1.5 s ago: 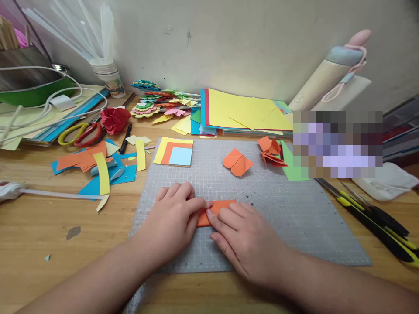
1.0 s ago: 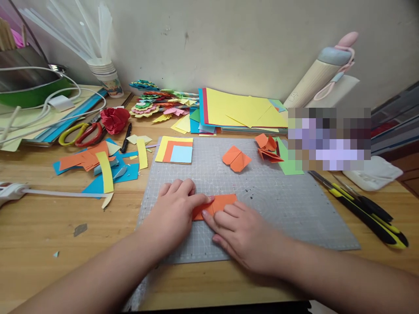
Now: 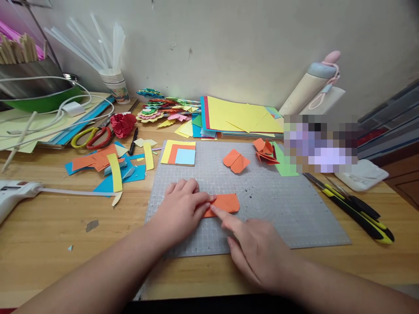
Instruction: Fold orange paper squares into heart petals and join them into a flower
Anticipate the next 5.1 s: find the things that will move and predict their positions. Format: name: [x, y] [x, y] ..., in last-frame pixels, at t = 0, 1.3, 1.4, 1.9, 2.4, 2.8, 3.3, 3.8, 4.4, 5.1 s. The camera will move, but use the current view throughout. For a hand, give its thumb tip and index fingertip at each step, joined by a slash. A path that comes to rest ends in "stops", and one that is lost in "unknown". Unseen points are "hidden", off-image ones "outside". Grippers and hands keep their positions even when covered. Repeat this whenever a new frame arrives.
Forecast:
folded orange paper strip: [212, 207] [222, 192] [219, 192] [223, 206] [221, 213] [223, 224] [222, 224] [224, 224] [224, 226] [230, 235]
left hand: [209, 202]/[213, 202] [217, 193]/[219, 194] [212, 182]/[209, 183] [218, 197]/[216, 199] [214, 203]/[221, 210] [214, 210]/[219, 219] [217, 212]/[213, 222] [219, 209]/[213, 221] [221, 216]/[213, 229] [221, 220]/[212, 233]
right hand: [233, 238]/[216, 217] [275, 171]/[268, 167] [269, 177]/[268, 167] [228, 187]/[230, 194] [225, 205]/[229, 215] [224, 220]/[223, 225] [223, 218]/[222, 227] [225, 212]/[226, 222] [223, 222]/[233, 224] [226, 223]/[237, 229]

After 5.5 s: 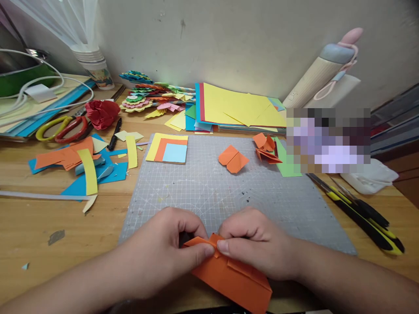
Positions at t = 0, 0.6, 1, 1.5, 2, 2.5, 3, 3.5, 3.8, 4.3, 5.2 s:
folded orange paper strip: [227, 272] [213, 231] [207, 231] [211, 242] [207, 243] [207, 244] [207, 244] [208, 249] [210, 249] [210, 258] [220, 227]
left hand: [210, 250]/[198, 263] [205, 213]/[192, 232] [206, 208]/[201, 224] [207, 229]/[213, 231] [210, 225]/[208, 235] [211, 223]/[212, 234] [211, 220]/[206, 240] [212, 233]/[211, 243] [212, 229]/[207, 243] [218, 239]/[206, 250] [213, 211]/[203, 222]
right hand: [218, 242]/[246, 255] [218, 221]/[223, 228] [225, 214]/[220, 228] [220, 223]/[223, 229] [217, 230]/[234, 242] [218, 222]/[225, 239] [217, 223]/[227, 241] [215, 234]/[241, 248] [217, 233]/[242, 248] [215, 234]/[234, 250] [214, 217]/[215, 221]

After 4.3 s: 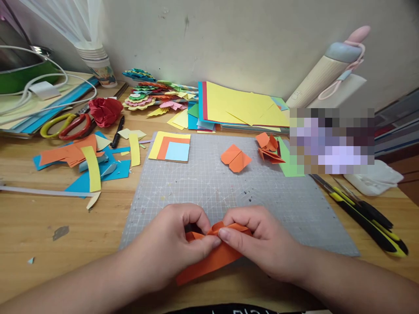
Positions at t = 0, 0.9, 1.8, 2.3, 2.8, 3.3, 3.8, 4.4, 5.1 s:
folded orange paper strip: [213, 256] [223, 226] [235, 241] [234, 231] [237, 235] [237, 239] [235, 245] [236, 231] [238, 211]
left hand: [221, 237]/[209, 248] [216, 209]/[206, 220] [222, 225]/[207, 233] [218, 214]/[212, 225] [220, 223]/[213, 228] [222, 228]/[214, 235] [217, 230]/[207, 238] [220, 219]/[207, 232] [218, 220]/[220, 223]
right hand: [218, 233]/[237, 249] [217, 216]/[218, 219] [219, 227]/[216, 225] [216, 221]/[212, 234] [219, 231]/[213, 241] [219, 229]/[217, 247] [216, 234]/[216, 251] [221, 210]/[218, 221] [224, 205]/[219, 212]

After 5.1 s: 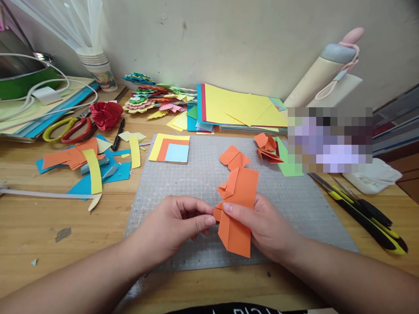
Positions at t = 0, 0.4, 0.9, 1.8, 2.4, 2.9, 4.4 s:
folded orange paper strip: [237, 210] [239, 215] [239, 217] [237, 221] [236, 220] [235, 216] [237, 219]
left hand: [218, 219]/[219, 222] [220, 222]/[218, 229] [221, 222]/[213, 233] [218, 222]/[207, 236] [219, 219]/[213, 242] [222, 221]/[210, 233] [218, 218]/[211, 227]
right hand: [223, 204]/[218, 211] [223, 211]/[214, 219] [224, 212]/[218, 220] [221, 219]/[220, 230] [218, 228]/[215, 236] [220, 218]/[217, 231] [219, 224]/[219, 232]

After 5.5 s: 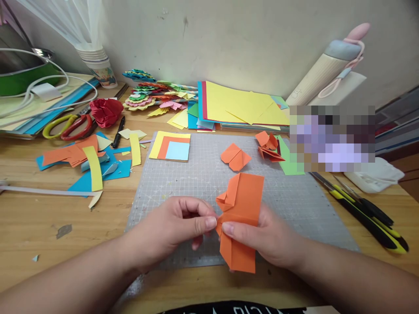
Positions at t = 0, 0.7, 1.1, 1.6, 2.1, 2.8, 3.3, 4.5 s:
folded orange paper strip: [240, 222] [241, 219] [242, 222] [240, 225] [240, 234] [237, 239] [234, 242] [239, 242]
left hand: [219, 220]/[212, 233] [221, 219]/[212, 236] [219, 219]/[209, 241] [221, 220]/[211, 243] [221, 221]/[209, 243] [216, 218]/[213, 234] [210, 229]/[204, 237] [222, 216]/[213, 228]
right hand: [224, 226]/[221, 229] [227, 223]/[220, 235] [226, 226]/[225, 239] [226, 228]/[226, 240] [226, 214]/[226, 228] [219, 220]/[232, 232] [218, 229]/[228, 246] [226, 222]/[218, 236]

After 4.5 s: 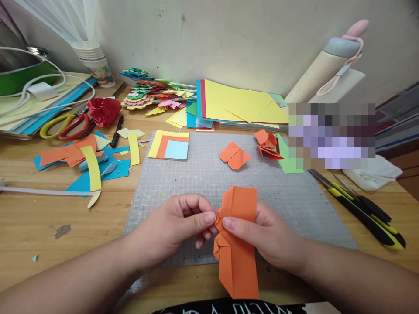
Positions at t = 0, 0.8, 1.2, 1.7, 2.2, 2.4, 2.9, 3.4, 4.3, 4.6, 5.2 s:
folded orange paper strip: [238, 241] [242, 242] [236, 233] [233, 237] [235, 233] [237, 235] [238, 239] [240, 245] [234, 246] [234, 252] [233, 243]
left hand: [221, 214]/[212, 226] [225, 218]/[222, 234] [216, 219]/[214, 228] [208, 227]/[207, 237] [216, 210]/[216, 223] [220, 212]/[215, 221] [222, 218]/[213, 228] [222, 216]/[215, 241] [219, 222]/[208, 237] [217, 223]/[208, 239] [221, 214]/[212, 232]
right hand: [225, 221]/[217, 234] [225, 223]/[222, 232] [221, 218]/[224, 231] [220, 227]/[228, 239] [220, 214]/[216, 228] [221, 214]/[217, 229] [222, 221]/[220, 236] [226, 226]/[227, 237] [218, 232]/[221, 236] [217, 238]/[218, 241] [220, 219]/[221, 230]

